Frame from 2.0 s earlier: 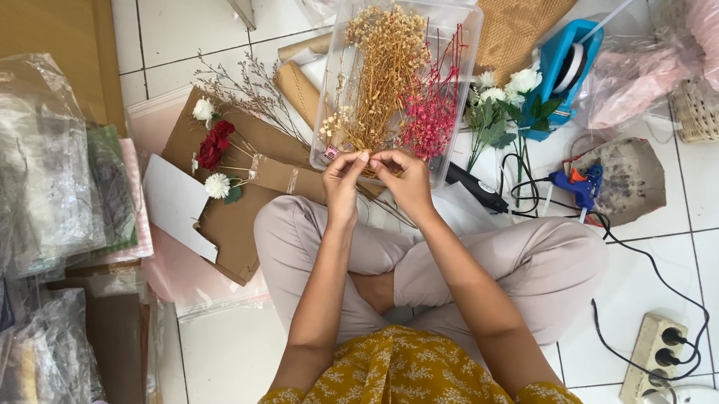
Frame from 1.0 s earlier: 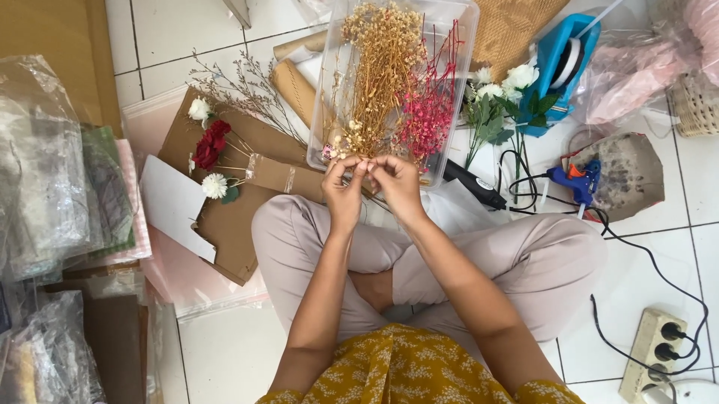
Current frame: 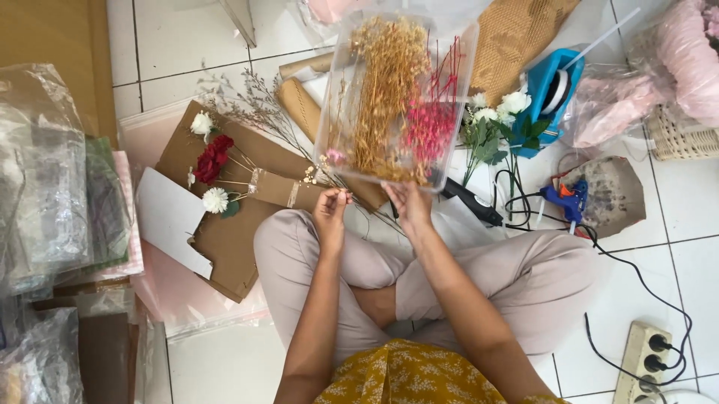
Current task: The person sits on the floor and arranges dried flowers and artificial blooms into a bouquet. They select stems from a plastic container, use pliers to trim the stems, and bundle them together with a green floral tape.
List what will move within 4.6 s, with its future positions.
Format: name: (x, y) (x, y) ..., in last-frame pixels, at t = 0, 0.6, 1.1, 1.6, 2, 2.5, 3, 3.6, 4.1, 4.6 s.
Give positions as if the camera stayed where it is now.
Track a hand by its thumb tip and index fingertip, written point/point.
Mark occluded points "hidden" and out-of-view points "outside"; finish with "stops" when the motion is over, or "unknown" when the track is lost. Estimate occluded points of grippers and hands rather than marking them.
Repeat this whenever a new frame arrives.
clear plastic container of dried flowers: (392, 99) (374, 61) stops
cream dried flower sprig with stick stem: (321, 181) (325, 172) (332, 176) (350, 158) (354, 153) (355, 153) (365, 153) (382, 146) (400, 152) (416, 157)
left hand: (342, 192)/(342, 191) (340, 189)/(338, 187) (345, 191)/(346, 189) (366, 181)/(368, 176) (372, 178)/(372, 174) (375, 177)/(375, 173) (378, 178)/(380, 173) (387, 178)/(389, 175) (399, 174)/(402, 175) (409, 183)/(407, 183)
right hand: (403, 179)/(401, 183) (436, 161)/(430, 153) (456, 158)/(454, 156) (426, 175)/(414, 178) (392, 190)/(386, 171) (384, 190)/(383, 181) (385, 188)/(385, 180) (385, 187)/(388, 182) (538, 123)/(544, 109) (544, 119)/(560, 110)

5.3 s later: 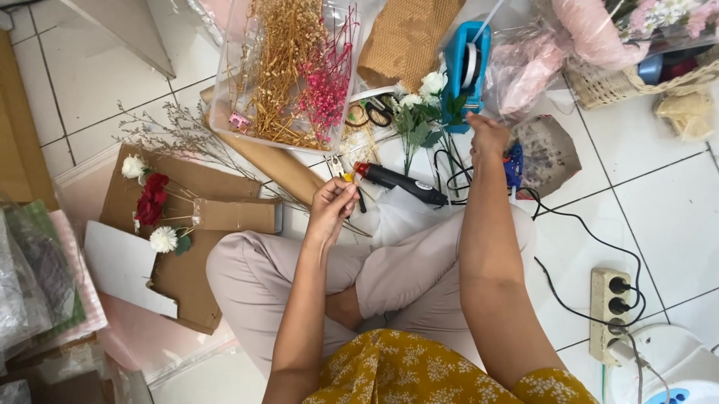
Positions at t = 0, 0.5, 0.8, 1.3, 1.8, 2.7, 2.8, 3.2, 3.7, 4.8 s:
cream dried flower sprig with stick stem: (356, 157) (348, 158) (337, 150) (342, 151) (351, 150) (355, 160) (354, 159) (353, 152) stops
left hand: (353, 186)/(351, 188) (345, 188)/(346, 190) (334, 181)/(337, 182) (331, 182)/(340, 183) (337, 184)/(341, 185) (338, 193)/(337, 196) (341, 194)/(339, 197) (343, 193)/(343, 190) (335, 190)/(340, 194) (334, 187)/(338, 190)
right hand: (467, 111)/(475, 117) (494, 108)/(493, 108) (394, 154)/(386, 145) (348, 186)/(347, 183) (344, 186)/(341, 171) (334, 196)/(337, 191) (341, 197)/(344, 191) (346, 188)/(349, 183) (342, 191)/(343, 186) (341, 183)/(342, 176)

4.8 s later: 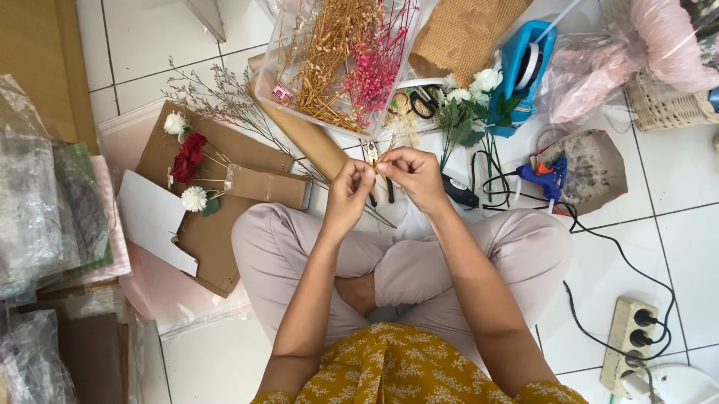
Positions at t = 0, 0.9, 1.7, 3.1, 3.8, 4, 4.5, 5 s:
cream dried flower sprig with stick stem: (397, 132) (391, 123) (389, 134) (401, 124) (392, 121) (398, 124) (380, 136) (247, 165)
left hand: (371, 170)/(374, 173) (365, 165)/(367, 172) (363, 169)/(363, 174) (370, 168)/(380, 179) (366, 171)/(378, 179) (374, 177)/(376, 174) (370, 188)/(369, 185) (273, 170)/(270, 172)
right hand: (378, 167)/(380, 160) (372, 165)/(370, 158) (371, 165)/(371, 153) (375, 162)/(374, 160) (368, 163)/(367, 158) (373, 163)/(377, 159) (353, 179)/(364, 176) (361, 197)/(377, 174)

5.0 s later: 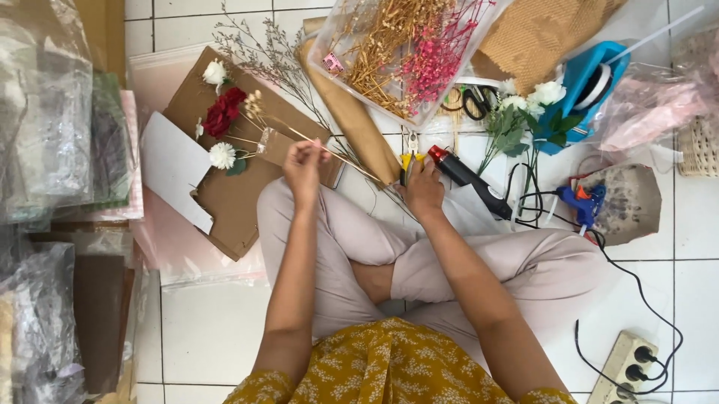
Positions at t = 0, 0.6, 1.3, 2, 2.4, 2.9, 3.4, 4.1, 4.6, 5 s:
cream dried flower sprig with stick stem: (292, 131) (299, 139) (326, 142) (337, 139) (342, 140) (338, 136) (328, 136) (282, 118) (302, 116) (385, 104)
yellow and black pliers: (411, 162) (434, 160) (395, 196) (396, 193) (398, 192) (407, 184) (419, 172) (419, 172) (419, 172) hidden
red and white flower bouquet in cardboard holder: (258, 138) (258, 138) (258, 138) (258, 138) (258, 138) (258, 138) (258, 138) (260, 134) (268, 107) (380, 112)
left hand: (318, 142)/(314, 144) (320, 144)/(318, 147) (346, 145)/(344, 148) (358, 149)/(356, 153) (363, 149)/(360, 153) (362, 147)/(359, 151) (355, 152)/(352, 154) (296, 146)/(259, 145) (308, 129)/(258, 131) (396, 177)/(367, 134)
right hand: (397, 188)/(417, 167) (420, 185)/(421, 159) (389, 216)/(383, 203) (390, 212)/(386, 197) (387, 205)/(387, 200) (397, 194)/(404, 190) (366, 165)/(360, 159) (315, 144)/(314, 144) (338, 140)/(337, 142) (407, 157)/(407, 155)

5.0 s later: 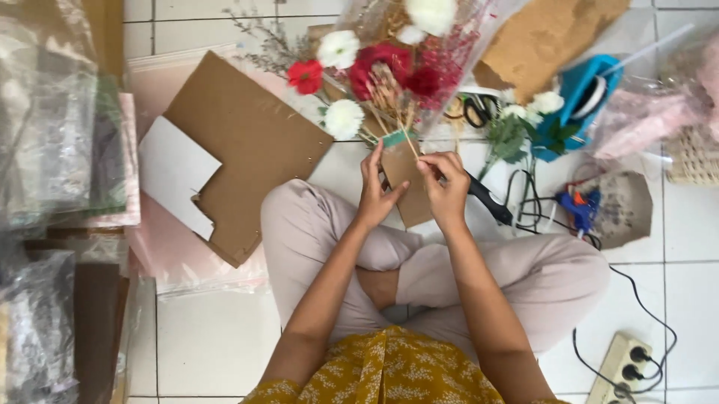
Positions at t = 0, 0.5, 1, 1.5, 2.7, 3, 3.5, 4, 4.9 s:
cream dried flower sprig with stick stem: (397, 110) (410, 114) (408, 112) (420, 109) (426, 113) (422, 111) (422, 118) stops
red and white flower bouquet in cardboard holder: (390, 118) (431, 144) (432, 146) (434, 150) (437, 150) stops
left hand: (404, 182)/(377, 139) (420, 199)/(416, 167) (422, 200)/(417, 172) (424, 202)/(420, 175) (426, 203)/(423, 176) stops
right hand: (418, 163)/(418, 160) (426, 163)/(426, 157) (426, 164)/(426, 159) (430, 159)/(430, 154) (431, 171)/(429, 165) (427, 164)/(429, 161) (429, 173)/(432, 171) (426, 166)/(429, 162) (430, 168)/(430, 163)

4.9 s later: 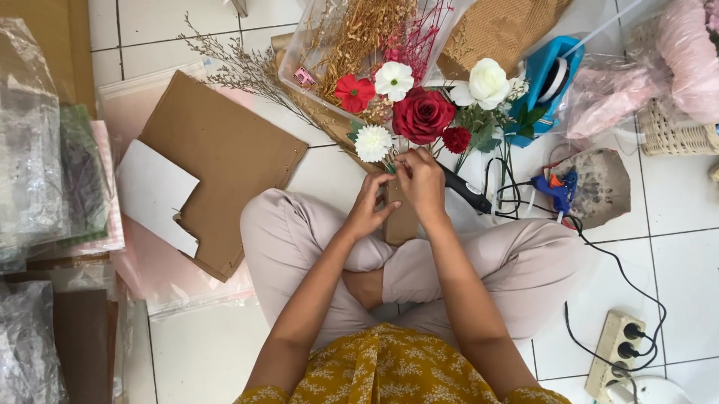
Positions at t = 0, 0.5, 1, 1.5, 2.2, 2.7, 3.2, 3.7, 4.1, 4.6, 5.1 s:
clear plastic container of dried flowers: (373, 43) (373, 43) (373, 43) (373, 43) (373, 43) (373, 43) (365, 35) (369, 58) (376, 101) (375, 117) (373, 117)
cream dried flower sprig with stick stem: (381, 119) (380, 118) (355, 116) (322, 116) hidden hidden hidden hidden hidden hidden hidden
red and white flower bouquet in cardboard holder: (404, 150) (404, 150) (391, 145) (366, 137) (284, 138) (267, 162) (250, 153) (238, 149) stops
left hand: (399, 202)/(394, 176) (399, 203)/(394, 176) (390, 196)/(382, 172) (373, 188)/(366, 166) (338, 179)/(324, 156) (327, 178)/(334, 163) (335, 184)/(339, 166) (322, 155)/(300, 137) (327, 177)/(309, 143) (332, 202)/(318, 158) (337, 208)/(333, 163)
right hand: (398, 165)/(397, 160) (399, 169)/(398, 165) (398, 171)/(396, 166) (379, 184)/(388, 164) (345, 190)/(347, 157) (338, 190)/(330, 166) (379, 138)/(378, 123) (425, 156)/(415, 151) (442, 194)/(430, 189) (385, 179)/(377, 173) (366, 155)/(363, 130)

